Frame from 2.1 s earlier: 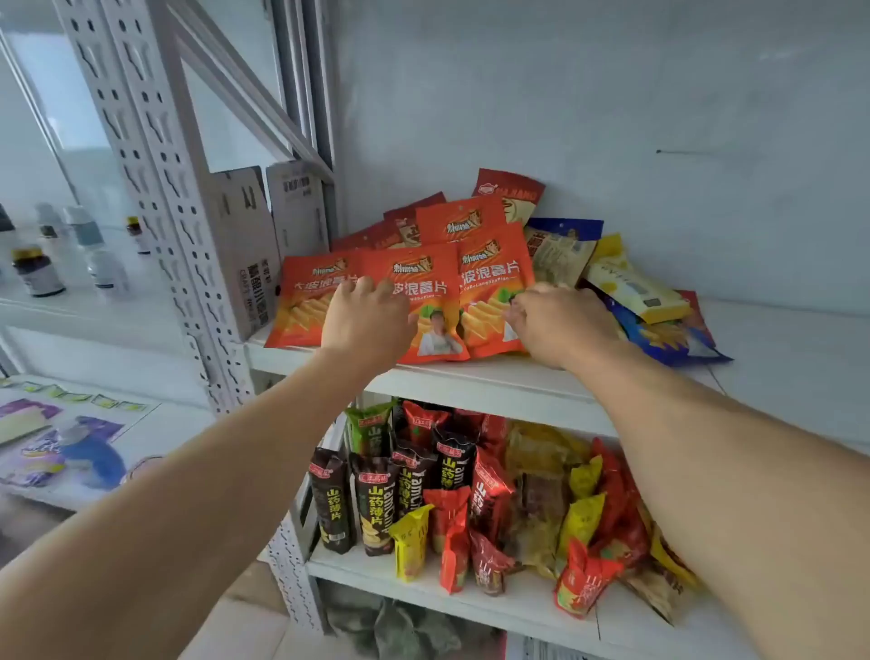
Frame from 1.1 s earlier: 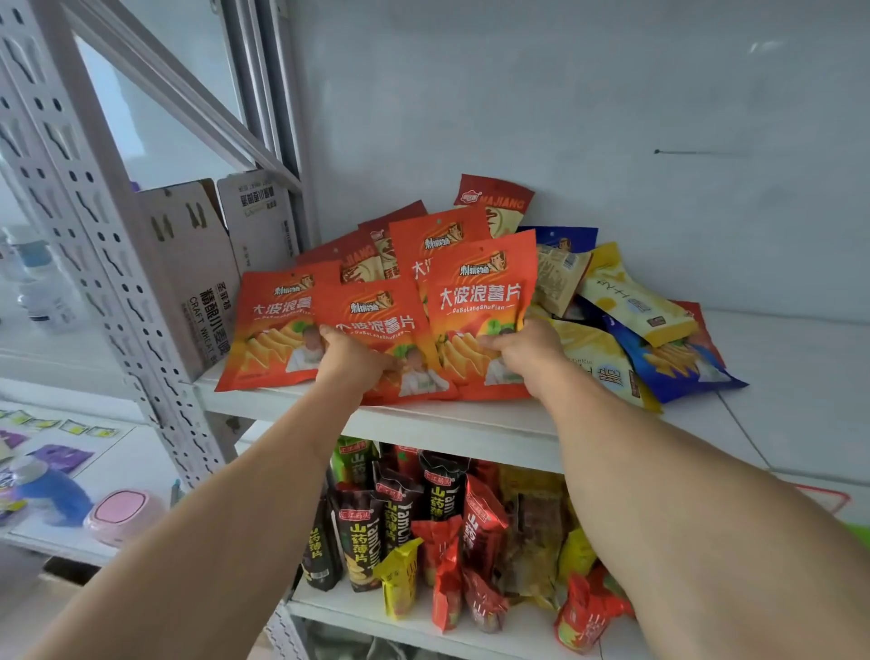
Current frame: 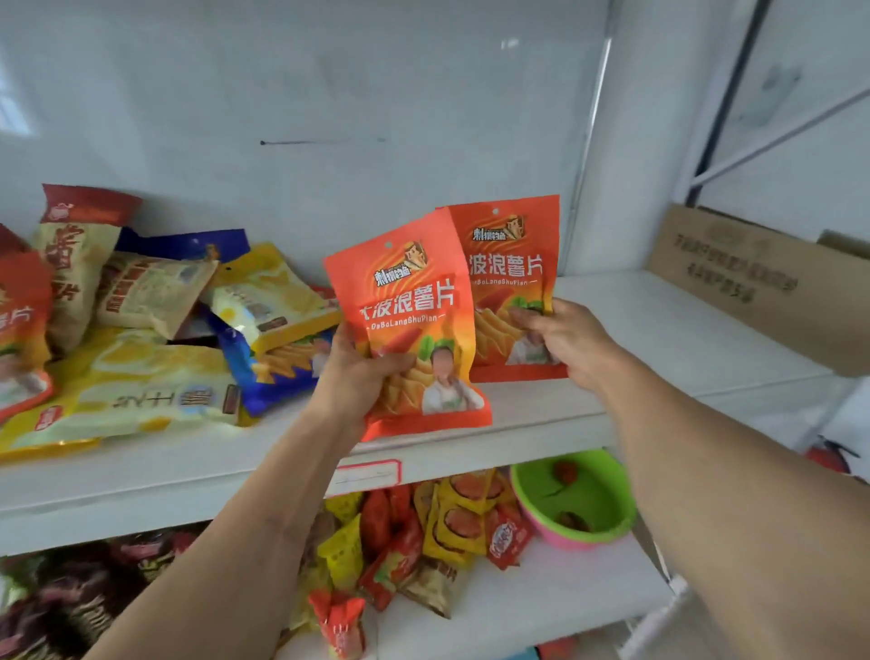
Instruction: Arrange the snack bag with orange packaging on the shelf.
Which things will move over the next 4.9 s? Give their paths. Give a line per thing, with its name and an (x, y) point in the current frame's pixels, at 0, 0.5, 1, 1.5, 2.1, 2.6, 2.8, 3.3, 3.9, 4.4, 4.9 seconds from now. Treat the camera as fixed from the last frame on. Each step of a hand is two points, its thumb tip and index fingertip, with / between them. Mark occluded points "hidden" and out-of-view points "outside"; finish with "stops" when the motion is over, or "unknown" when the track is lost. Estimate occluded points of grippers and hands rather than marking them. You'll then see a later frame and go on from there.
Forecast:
orange wavy chip bag: (411, 324) (552, 269) (623, 253) (618, 249) (616, 247) (621, 256) stops
orange wavy chip bag: (506, 288) (627, 252) (663, 244) (645, 224) (625, 201) stops
orange wavy chip bag: (20, 333) (20, 333) (20, 333) (20, 333) (20, 333) (20, 333) (20, 333) (20, 333) (20, 333) outside outside
left hand: (413, 367)/(388, 329) (558, 293)/(544, 286) (625, 277)/(612, 266) (617, 264)/(607, 253) (621, 260)/(602, 260) (559, 289)/(545, 286) (514, 328)/(513, 324) (331, 362)/(328, 361) outside outside outside
right hand: (511, 309)/(513, 310) (631, 267)/(636, 270) (656, 258)/(656, 255) (650, 232)/(637, 243) (640, 243)/(639, 245) (602, 273)/(600, 272) (558, 293)/(553, 294) (391, 315)/(389, 327) (25, 326)/(50, 308) outside/(18, 300) outside

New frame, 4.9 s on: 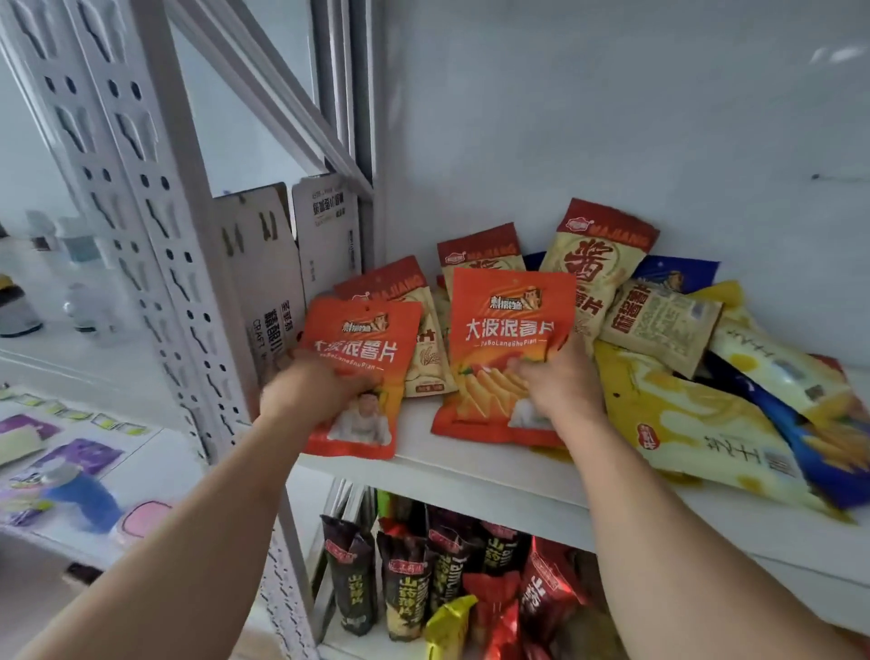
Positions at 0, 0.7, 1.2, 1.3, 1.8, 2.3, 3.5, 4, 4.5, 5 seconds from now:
orange wavy chip bag: (353, 374) (481, 393) (855, 521) outside outside outside outside outside outside outside
orange wavy chip bag: (506, 357) (652, 331) outside outside outside outside outside outside stops
left hand: (381, 372)/(320, 369) (477, 396)/(488, 375) outside outside outside outside outside outside outside outside
right hand: (510, 356)/(535, 337) (645, 358)/(658, 365) outside outside outside outside outside outside outside outside

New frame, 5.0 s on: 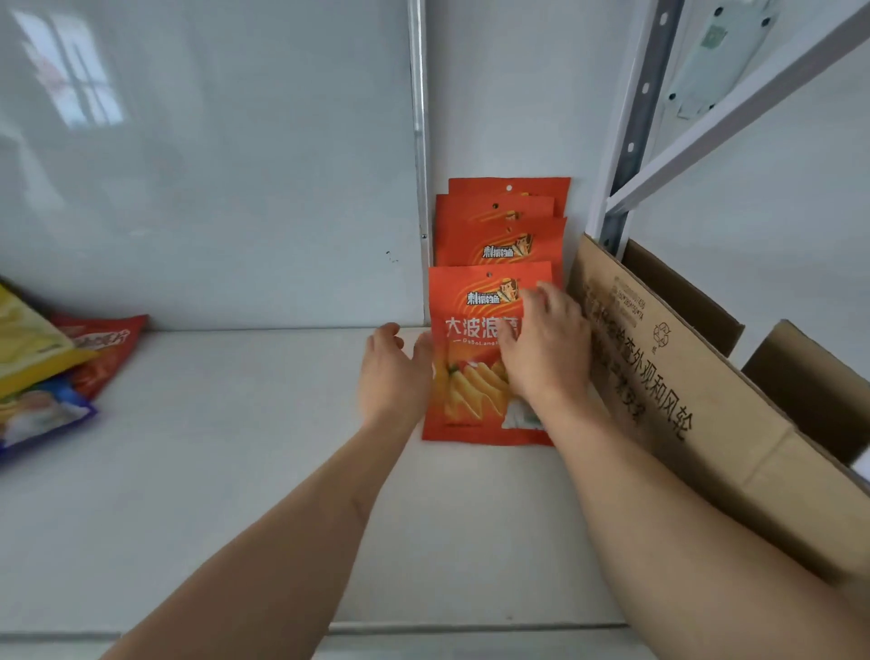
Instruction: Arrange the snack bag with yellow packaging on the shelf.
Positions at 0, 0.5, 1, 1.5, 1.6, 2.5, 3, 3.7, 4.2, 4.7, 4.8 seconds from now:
yellow cheese crisp bag: (104, 395) (104, 395) (104, 395) (104, 395) outside outside outside outside (170, 344) (276, 330) (291, 323)
yellow cheese crisp bag: (30, 343) (30, 343) (30, 343) outside outside (14, 369) (8, 335) (227, 294) (368, 290) (387, 266) (389, 261)
left hand: (423, 329)/(396, 324) (216, 435)/(209, 436) outside outside outside outside outside outside (190, 351)/(221, 343) (282, 336)/(290, 335) (299, 327)/(303, 327)
right hand: (500, 320)/(521, 293) (297, 398)/(306, 392) outside outside outside outside/(15, 334) outside (137, 315)/(174, 313) (335, 298)/(349, 291) (384, 258)/(396, 275) (391, 249)/(402, 266)

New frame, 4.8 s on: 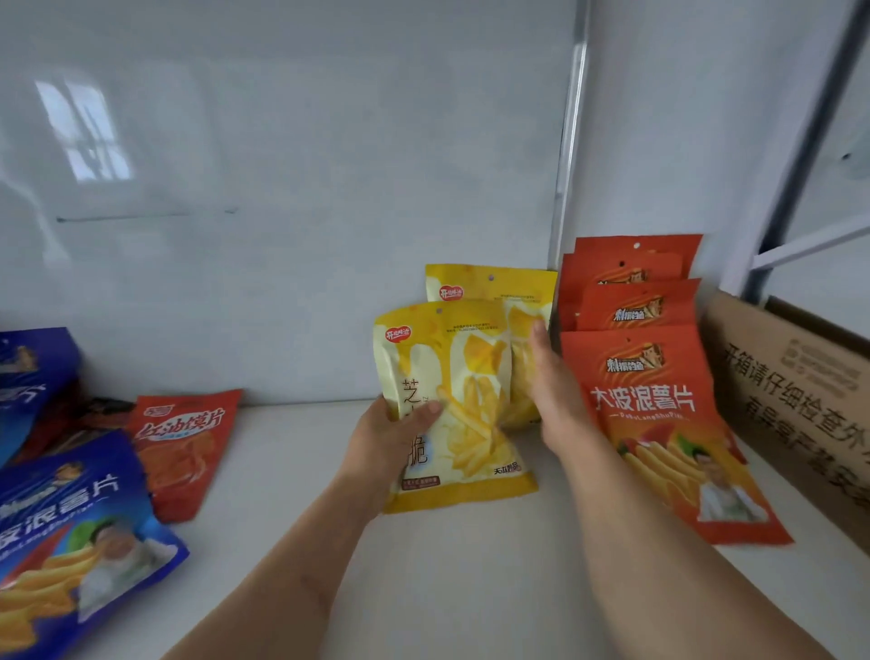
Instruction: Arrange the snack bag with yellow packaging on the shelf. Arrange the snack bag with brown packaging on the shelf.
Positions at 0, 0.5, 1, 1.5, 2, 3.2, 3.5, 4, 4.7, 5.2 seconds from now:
yellow cheese crisp bag: (451, 404) (480, 385) (483, 371) (476, 374) (487, 399) stops
yellow cheese crisp bag: (514, 324) (508, 281) stops
brown Majiang chip bag: outside outside outside outside outside outside outside outside outside (116, 445)
left hand: (442, 404)/(435, 401) (478, 392)/(449, 388) (480, 404)/(445, 386) (453, 412)/(405, 399) (223, 500)/(218, 490) outside outside outside outside outside
right hand: (538, 315)/(524, 328) (490, 346)/(509, 338) (491, 342)/(514, 346) (480, 387)/(521, 352) (303, 464)/(302, 452) outside outside outside outside (109, 462)/(144, 453)

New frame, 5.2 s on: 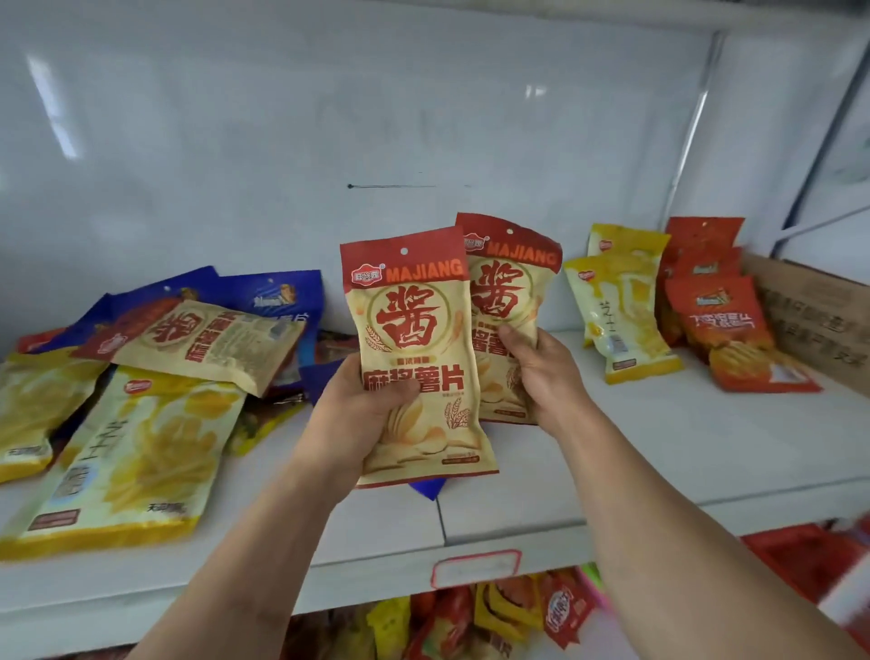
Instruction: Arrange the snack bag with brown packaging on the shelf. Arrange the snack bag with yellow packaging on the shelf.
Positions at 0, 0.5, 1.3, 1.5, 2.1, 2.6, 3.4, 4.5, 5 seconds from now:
brown Majiang chip bag: (415, 357) (487, 314) (511, 308) (513, 303) (515, 303) (518, 289) stops
brown Majiang chip bag: (506, 316) (559, 297) (547, 265) (553, 243) stops
yellow cheese crisp bag: (38, 408) (38, 408) (38, 408) (38, 408) (38, 408) (38, 408) (38, 408) (30, 396) (58, 409)
yellow cheese crisp bag: (133, 460) (133, 460) (133, 460) (133, 460) (133, 460) (133, 460) (133, 460) (133, 460) (154, 476)
left hand: (417, 383)/(405, 359) (492, 332)/(477, 315) (516, 322)/(504, 315) (522, 319)/(514, 312) (532, 341)/(512, 324) (535, 336)/(492, 323) (365, 372)/(350, 364) (4, 406)/outside (51, 419)/(48, 398)
right hand: (498, 327)/(494, 329) (547, 301)/(546, 305) (552, 278)/(542, 293) (529, 292)/(537, 291) (528, 296)/(539, 294) (536, 297)/(565, 291) (396, 348)/(402, 332) (105, 378)/(145, 365) (133, 406)/(223, 375)

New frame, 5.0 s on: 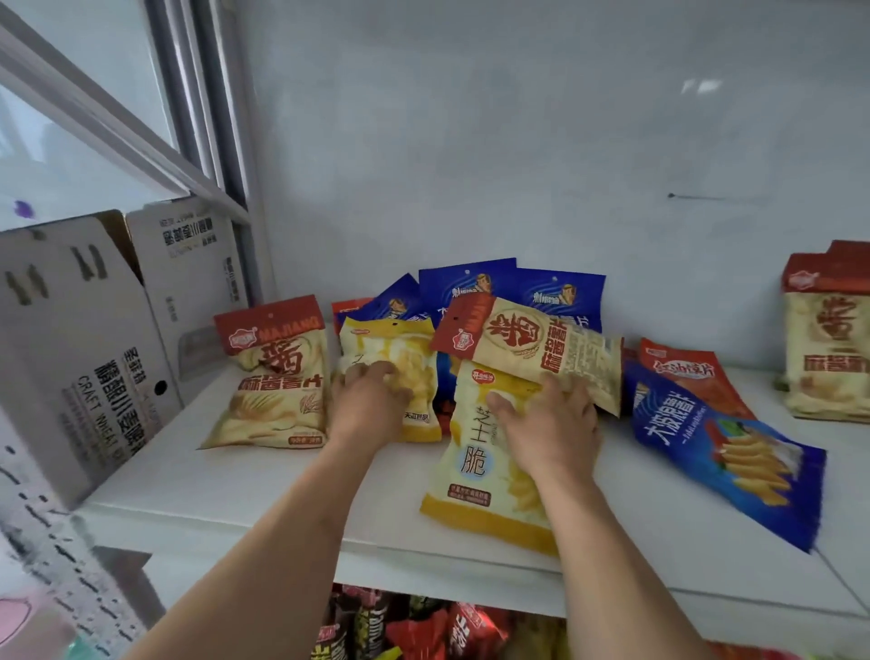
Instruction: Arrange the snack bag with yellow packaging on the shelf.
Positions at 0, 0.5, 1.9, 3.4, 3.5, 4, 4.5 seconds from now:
yellow cheese crisp bag: (391, 374) (395, 380) (287, 426) outside outside outside outside
yellow cheese crisp bag: (492, 456) (508, 453) (465, 520) outside outside outside outside
left hand: (405, 385)/(390, 364) (425, 392)/(344, 370) (324, 416)/(283, 394) outside outside outside outside
right hand: (492, 390)/(549, 372) (503, 418)/(572, 414) (478, 504)/(483, 497) outside outside outside outside

